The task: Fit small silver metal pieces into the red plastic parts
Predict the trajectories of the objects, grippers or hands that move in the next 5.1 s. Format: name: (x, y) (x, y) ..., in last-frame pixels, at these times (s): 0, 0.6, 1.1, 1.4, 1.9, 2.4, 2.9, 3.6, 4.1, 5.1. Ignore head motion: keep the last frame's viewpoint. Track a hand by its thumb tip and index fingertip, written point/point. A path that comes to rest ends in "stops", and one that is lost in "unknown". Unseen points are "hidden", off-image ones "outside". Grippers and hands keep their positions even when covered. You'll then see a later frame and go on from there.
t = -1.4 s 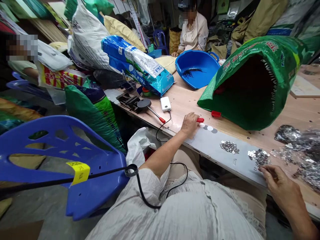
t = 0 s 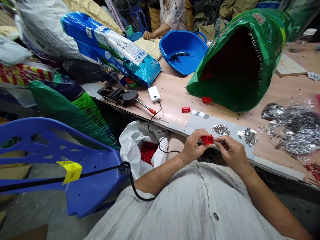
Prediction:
red plastic part: (207, 140) (206, 141) (209, 147) (210, 149) (208, 147) (205, 141) (203, 134) (208, 135) (209, 137) (206, 136)
small yellow-handled screwdriver: hidden (229, 137) (222, 143) (221, 146) (224, 147) hidden hidden (224, 137) (218, 142) (214, 141)
left hand: (215, 147)/(211, 138) (213, 148)/(208, 140) (217, 153)/(215, 147) (216, 157)/(214, 148) (213, 154)/(207, 144) (211, 146)/(205, 138) (206, 138)/(202, 129) (211, 139)/(210, 126) (211, 138)/(213, 129) (211, 141)/(214, 133)
right hand: (216, 143)/(214, 143) (219, 141)/(216, 139) (213, 145)/(219, 145) (215, 150)/(217, 147) (218, 148)/(217, 145) (224, 133)/(226, 135) (228, 134)/(228, 133) (221, 138)/(220, 137) (216, 143)/(212, 143) (217, 142)/(213, 140)

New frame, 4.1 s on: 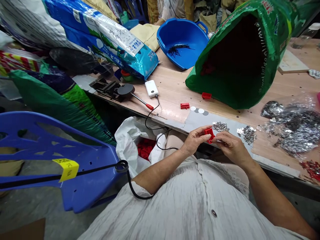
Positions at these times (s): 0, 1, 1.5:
small yellow-handled screwdriver: (218, 141) (213, 139) (212, 139)

